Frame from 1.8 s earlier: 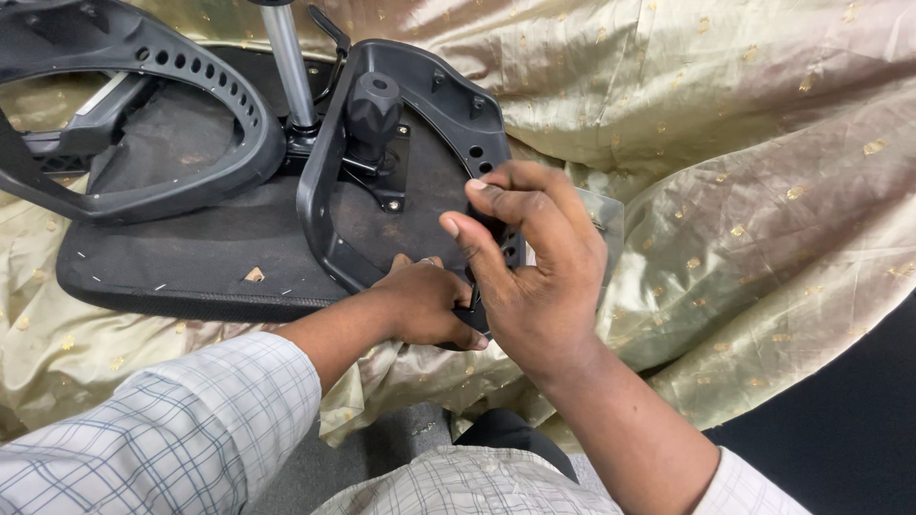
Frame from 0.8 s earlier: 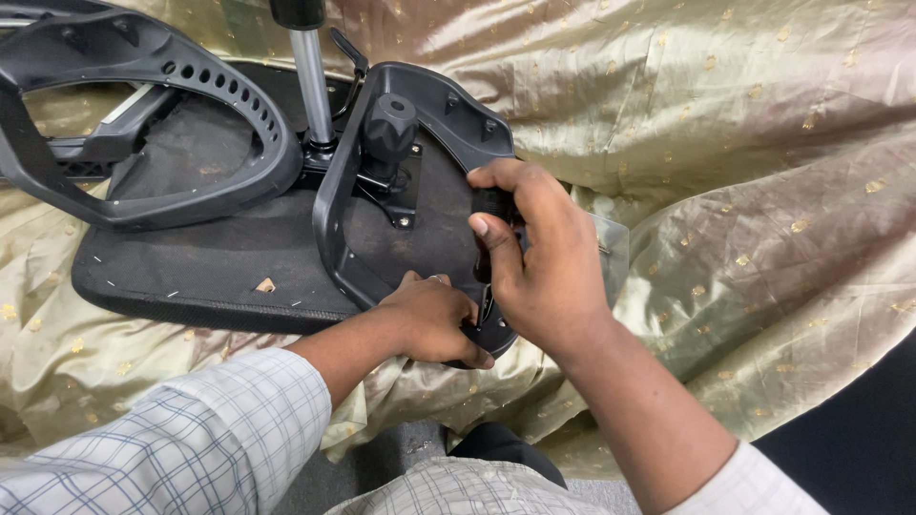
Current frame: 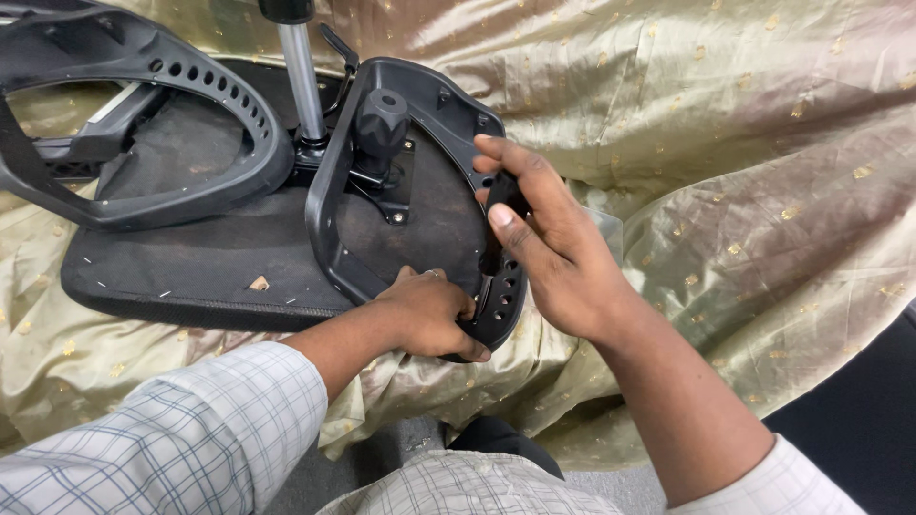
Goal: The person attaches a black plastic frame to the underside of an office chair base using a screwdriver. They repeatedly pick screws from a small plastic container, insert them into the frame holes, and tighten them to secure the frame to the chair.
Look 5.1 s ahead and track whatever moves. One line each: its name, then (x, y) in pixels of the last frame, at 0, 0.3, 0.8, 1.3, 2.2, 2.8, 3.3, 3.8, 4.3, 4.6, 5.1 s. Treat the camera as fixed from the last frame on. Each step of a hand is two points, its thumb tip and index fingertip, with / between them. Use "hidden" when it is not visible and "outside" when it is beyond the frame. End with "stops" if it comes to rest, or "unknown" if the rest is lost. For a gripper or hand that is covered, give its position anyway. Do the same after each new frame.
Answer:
black-handled screwdriver: (494, 246) (493, 251) (484, 247) (467, 253) (484, 250) (495, 239) (496, 242) (496, 237) (503, 233) (501, 240) (529, 220)
left hand: (487, 363)/(463, 334) (489, 364)/(462, 339) (495, 365)/(465, 343) (495, 362)/(472, 340) (496, 360)/(468, 339) (495, 355)/(467, 337) (492, 353)/(465, 333) (497, 349)/(470, 320) (492, 345)/(468, 324) (495, 344)/(471, 321) (490, 339)/(473, 302)
right hand: (496, 214)/(486, 147) (473, 230)/(499, 164) (472, 229)/(486, 157) (470, 228)/(453, 184) (478, 229)/(475, 171) (483, 214)/(495, 159) (465, 214)/(507, 151) (508, 216)/(480, 156) (511, 189)/(508, 148) (504, 196)/(514, 156) (562, 187)/(583, 134)

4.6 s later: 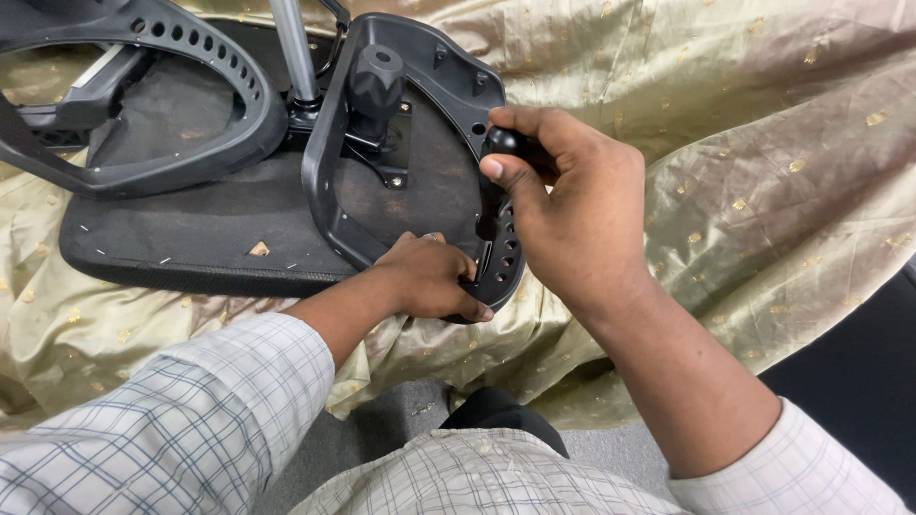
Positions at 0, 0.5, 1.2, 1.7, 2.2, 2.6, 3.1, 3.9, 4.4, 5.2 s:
black-handled screwdriver: (490, 213) (520, 190) (551, 293) (540, 282) (540, 293) (542, 291) (582, 266) hidden hidden hidden
black plastic loop frame with holes: (478, 129) (478, 127) (482, 130) (473, 132) (465, 144) (460, 150) (452, 147) (460, 150) stops
left hand: (488, 322)/(464, 299) (483, 317)/(465, 279) (512, 302)/(473, 292) (502, 239)/(475, 236) (473, 244)/(461, 256) (489, 260)/(434, 256) (472, 263)/(437, 259) (486, 257)/(438, 283) stops
right hand: (491, 165)/(502, 120) (554, 153)/(576, 94) (535, 216)/(523, 226) (494, 219)/(501, 230) (473, 236)/(486, 245) (488, 218)/(489, 245) (549, 193)/(552, 209) (516, 248)/(512, 240) (516, 246)/(513, 241) (510, 244)/(521, 234)

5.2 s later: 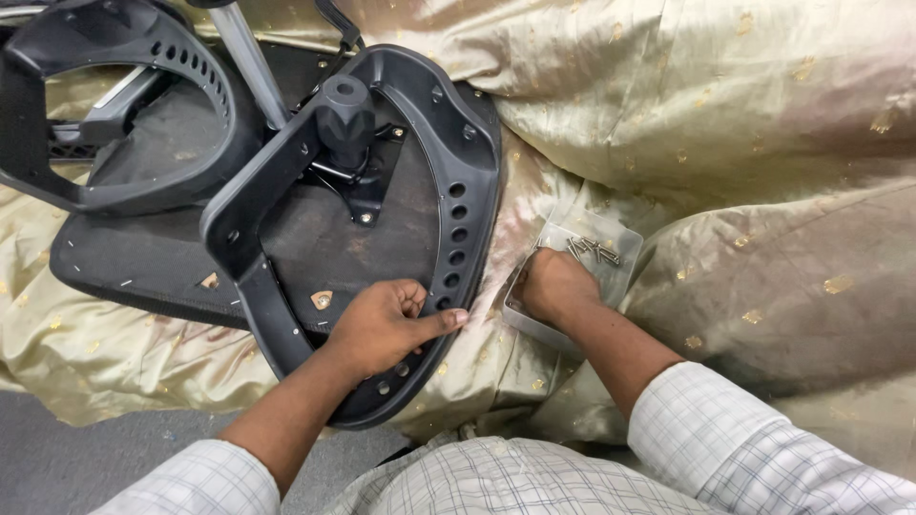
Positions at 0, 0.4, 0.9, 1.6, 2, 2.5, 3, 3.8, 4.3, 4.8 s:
black-handled screwdriver: hidden (586, 345) (539, 359) hidden hidden hidden (516, 289) (488, 226) (464, 236) (495, 215)
left hand: (464, 321)/(407, 331) (463, 320)/(418, 315) (465, 338)/(420, 304) (471, 340)/(437, 311) (472, 334)/(439, 316) (437, 298)/(449, 302) (442, 289)/(442, 302) (445, 282)/(445, 298) (442, 284)/(447, 302) (445, 284)/(448, 292)
right hand: (517, 292)/(534, 281) (532, 271)/(540, 273) (464, 281)/(467, 286) (457, 290)/(448, 290) (449, 285)/(446, 283) (455, 290)/(452, 289) (472, 205)/(475, 196) (510, 179)/(540, 132) (460, 206)/(490, 142) (502, 177)/(550, 116)

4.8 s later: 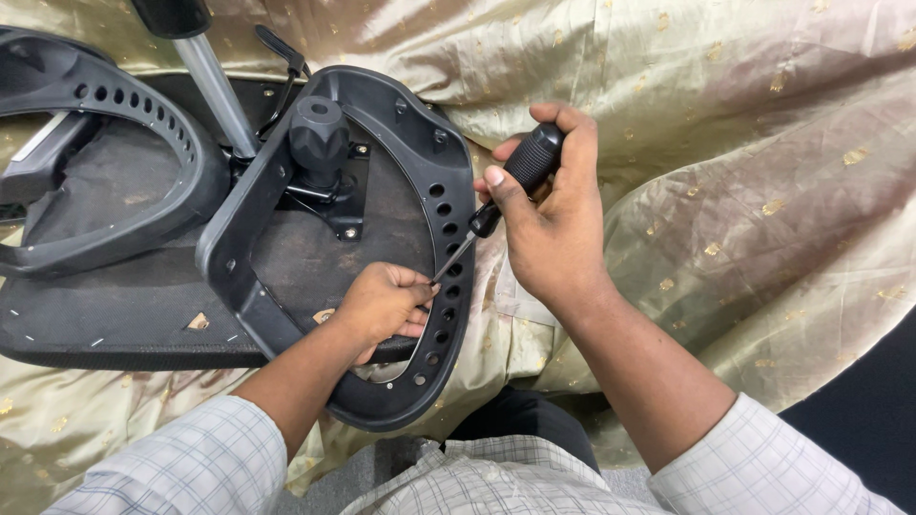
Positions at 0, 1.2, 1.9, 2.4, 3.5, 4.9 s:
black-handled screwdriver: (494, 210) (496, 216) (501, 214) (497, 214) (434, 224) (432, 222)
left hand: (436, 287)/(440, 295) (436, 288)/(441, 296) (434, 285)/(438, 294) (430, 285)/(437, 291) (456, 310)/(445, 304) (447, 298)/(449, 300)
right hand: (495, 172)/(536, 108) (497, 179)/(530, 118) (506, 177)/(542, 123) (504, 178)/(541, 124) (422, 187)/(404, 102) (438, 167)/(438, 137)

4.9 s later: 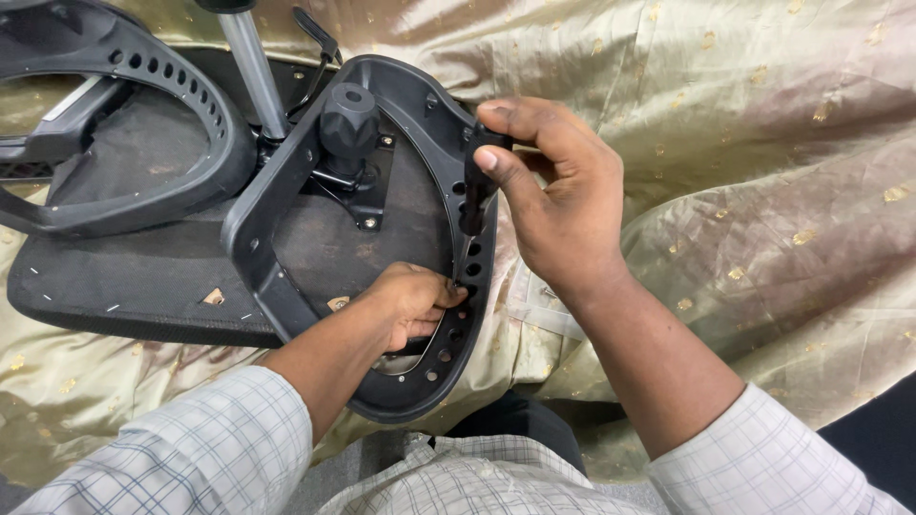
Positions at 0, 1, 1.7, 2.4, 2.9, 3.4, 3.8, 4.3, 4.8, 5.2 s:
black-handled screwdriver: (474, 209) (488, 213) (469, 216) (493, 219) (483, 211) (491, 205) (494, 203) (499, 204) (490, 204) (478, 208)
right hand: (485, 155)/(488, 125) (477, 168)/(503, 137) (459, 177)/(457, 138) (482, 172)/(509, 139) (483, 161)/(501, 143) (485, 169)/(511, 123) (491, 164)/(517, 115) (515, 154)/(527, 103) (484, 160)/(482, 101) (461, 202)/(472, 128)

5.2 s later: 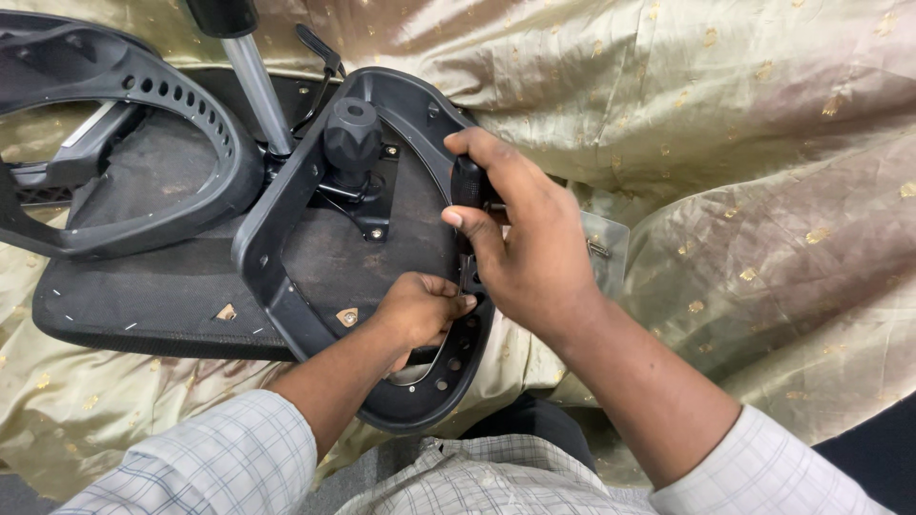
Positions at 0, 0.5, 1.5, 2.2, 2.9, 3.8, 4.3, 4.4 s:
right hand: (450, 216)/(457, 142) (463, 199)/(479, 134) (492, 211)/(482, 145) (478, 223)/(453, 153) (458, 207)/(462, 140) (473, 204)/(457, 134) (458, 207)/(442, 129) (451, 203)/(455, 133)

